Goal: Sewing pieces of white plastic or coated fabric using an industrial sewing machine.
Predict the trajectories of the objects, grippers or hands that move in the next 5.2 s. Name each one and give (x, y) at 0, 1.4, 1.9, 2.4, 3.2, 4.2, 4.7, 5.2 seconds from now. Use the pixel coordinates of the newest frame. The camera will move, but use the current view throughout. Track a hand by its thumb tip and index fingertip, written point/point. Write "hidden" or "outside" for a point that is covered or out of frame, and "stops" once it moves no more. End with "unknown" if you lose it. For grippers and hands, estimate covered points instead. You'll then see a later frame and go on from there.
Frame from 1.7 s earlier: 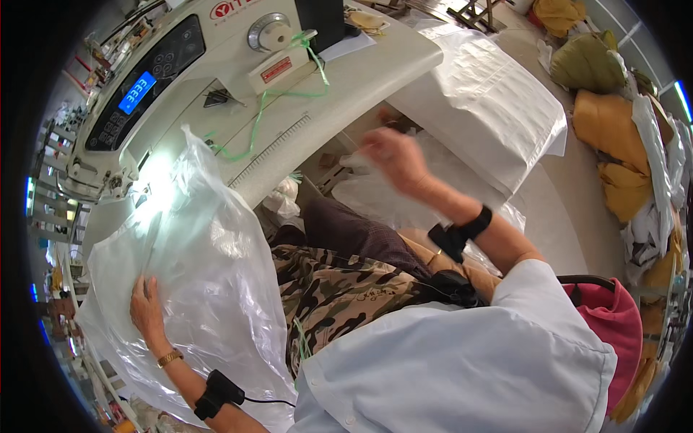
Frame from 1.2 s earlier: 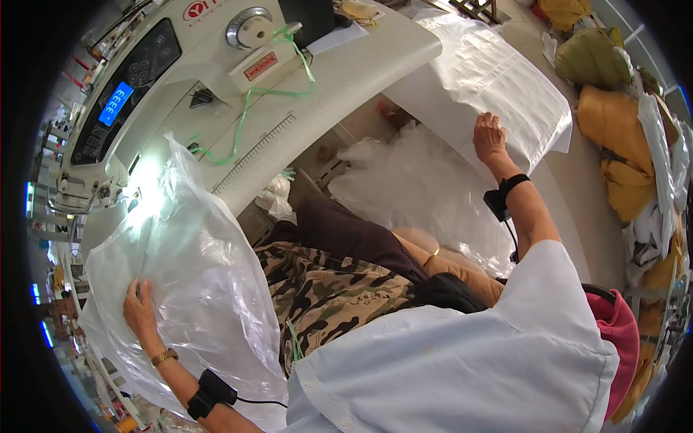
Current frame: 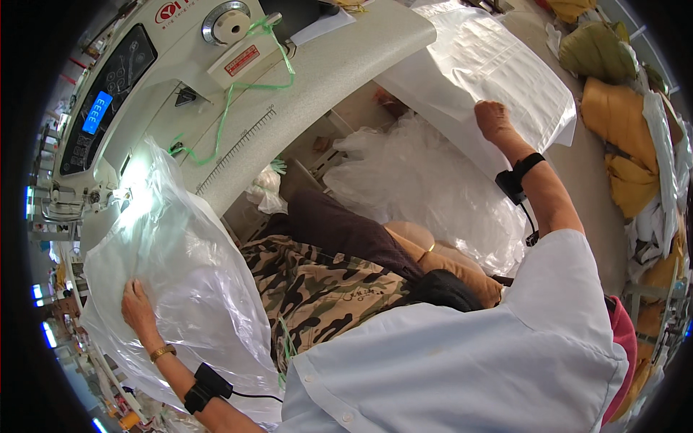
white woven fabric sheet: (487, 81) (495, 102) (468, 141) (478, 121) (366, 153) (367, 130) (414, 156) (270, 169)
white woven fabric sheet: hidden hidden hidden hidden hidden hidden (521, 110) (502, 98)
left hand: (135, 280)/(133, 281) (230, 246)/(222, 219) (440, 238)/(431, 195) (468, 291)/(453, 262) (211, 237)/(172, 213) (177, 256)/(147, 244) (317, 246)/(279, 166) (211, 144)/(210, 128)
right hand: (484, 117)/(483, 114) (507, 62)/(492, 61) (480, 97)/(431, 96) (645, 141)/(615, 72) (523, 14)/outside (610, 150)/(598, 148) (250, 338)/(239, 301) (509, 127)/(511, 80)

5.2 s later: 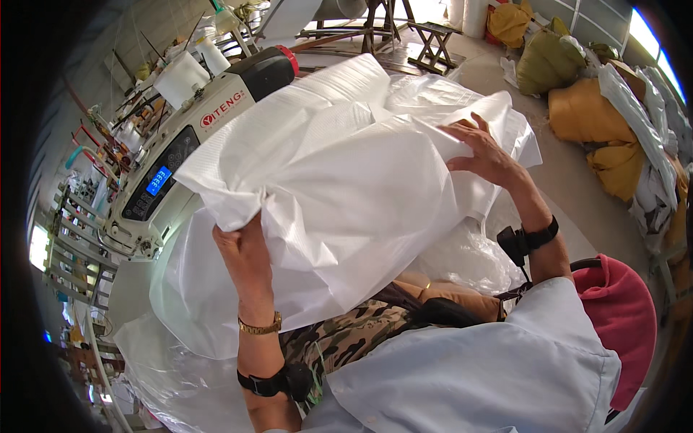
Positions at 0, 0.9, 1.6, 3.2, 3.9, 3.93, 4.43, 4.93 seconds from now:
white woven fabric sheet: (292, 206) (157, 330) (132, 371) outside (261, 425) (263, 421) (267, 404) (251, 411)
white woven fabric sheet: (460, 146) (457, 147) (427, 164) stops
right hand: (444, 163)/(438, 130) (540, 122)/(538, 126) (335, 427)/(230, 355) (212, 366)/(188, 378) (302, 395)/(283, 401) (306, 397)/(287, 403) (312, 403)/(297, 407) (299, 366)/(282, 366)

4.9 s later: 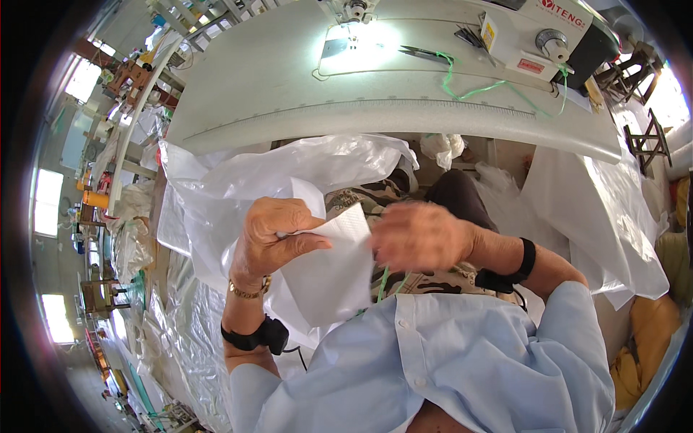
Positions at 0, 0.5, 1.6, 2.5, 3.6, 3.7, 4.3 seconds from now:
translucent plastic bag: (249, 179) (245, 183) (206, 206) (176, 231) (160, 214) (160, 214) (224, 304)
white woven fabric sheet: (319, 265) (334, 262) (332, 254) (317, 219) (320, 218) (320, 217) (299, 185)
left hand: (332, 246)/(325, 231) (362, 214)/(351, 205) (376, 178)/(355, 177) (265, 163)/(254, 166) (238, 148)/(229, 151) (242, 145)/(233, 148) (159, 133)/(160, 120)
right hand: (397, 255)/(389, 243) (394, 168)/(398, 166) (381, 184)/(395, 167) (437, 113)/(444, 116) (500, 154)/(486, 143) (503, 161)/(488, 151) (488, 65)/(481, 74)

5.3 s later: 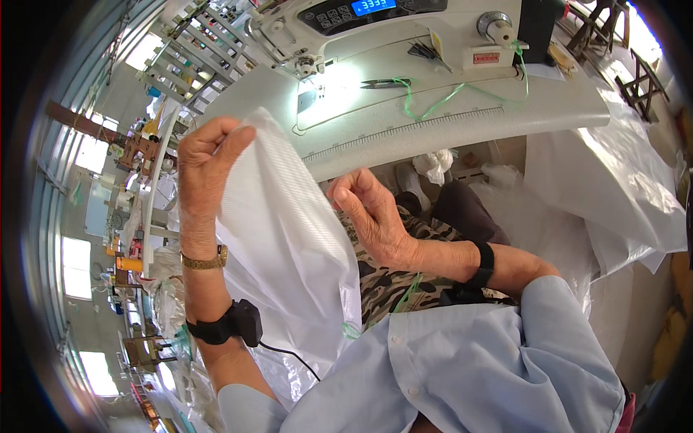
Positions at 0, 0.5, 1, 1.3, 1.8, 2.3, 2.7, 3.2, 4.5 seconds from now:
translucent plastic bag: (276, 357) (259, 313) (355, 147) (370, 117) (387, 136) (387, 111) (322, 221) (332, 223) (224, 242)
white woven fabric sheet: (281, 233) (269, 223) (311, 210) (344, 188) (365, 169) (356, 144) (332, 144) (391, 182) (329, 228)
left hand: (251, 131)/(248, 142) (224, 84)/(221, 99) outside/(222, 10) outside (363, 3)/(359, 12) (367, 17)/(354, 28) (319, 16)/(312, 25) (366, 94)/(359, 106) (330, 111)/(314, 130)
right hand: (327, 203)/(339, 191) (293, 245)/(286, 214) (387, 155)/(378, 153) (385, 129)/(389, 100) (394, 119)/(389, 98) (341, 214)/(345, 173) (382, 194)/(410, 188) (396, 87)/(388, 87) (357, 129)/(358, 138)

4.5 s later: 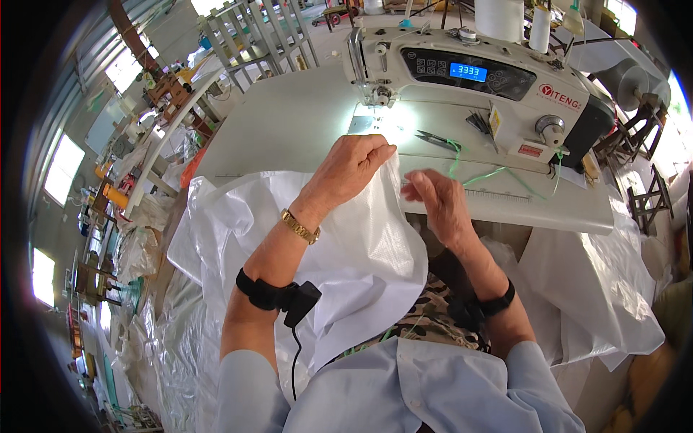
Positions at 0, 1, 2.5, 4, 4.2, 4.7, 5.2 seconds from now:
translucent plastic bag: (244, 227) (240, 219) (255, 202) (259, 203) (257, 200) (246, 208) (234, 195)
white woven fabric sheet: (352, 254) (352, 230) (344, 240) (341, 246) (339, 239) (332, 234) (312, 222)
left hand: (395, 150)/(371, 160) (388, 130)/(377, 138) (375, 161)/(376, 139) (367, 159)/(371, 145) (367, 151)/(371, 138) (371, 158)/(363, 139) (307, 163)/(302, 140)
right hand: (412, 176)/(404, 183) (393, 155)/(396, 137) (383, 146)/(384, 142) (387, 109)/(393, 115) (386, 110)/(392, 115) (390, 128)/(394, 121) (340, 270)/(349, 273)

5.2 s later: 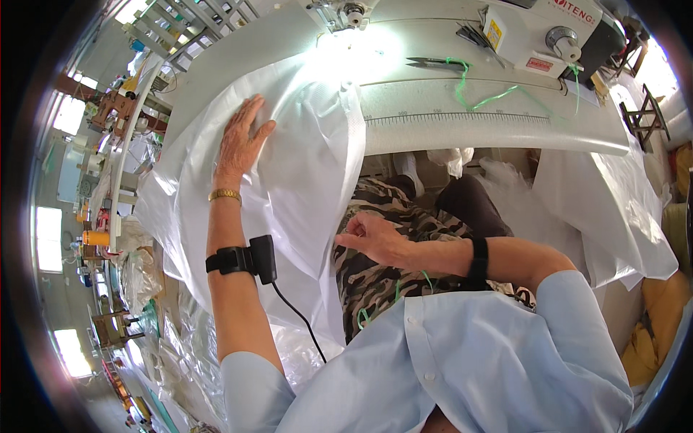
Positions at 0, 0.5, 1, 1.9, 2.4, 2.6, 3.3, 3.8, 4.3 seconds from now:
translucent plastic bag: (200, 189) (196, 187) (199, 184) (201, 179) (195, 180) (280, 178) (329, 198) (301, 216) (297, 212)
white woven fabric sheet: (298, 184) (295, 183) (299, 179) (300, 187) (336, 207) (329, 208) (263, 209) (306, 203) (309, 201)
left hand: (273, 122)/(261, 98) (267, 116)/(255, 98) (268, 116)/(254, 100) (267, 117)/(255, 99) (253, 124)/(250, 110) (255, 130)/(252, 118) (229, 216)/(222, 212) (334, 243)/(321, 244) (326, 243)/(304, 255)
right hand: (344, 234)/(355, 234) (343, 205)/(360, 183) (319, 294)/(315, 287) (325, 215)/(332, 209) (445, 226)/(450, 242) (441, 215)/(451, 224) (352, 206)/(349, 211) (391, 264)/(390, 274) (400, 276)/(391, 281)

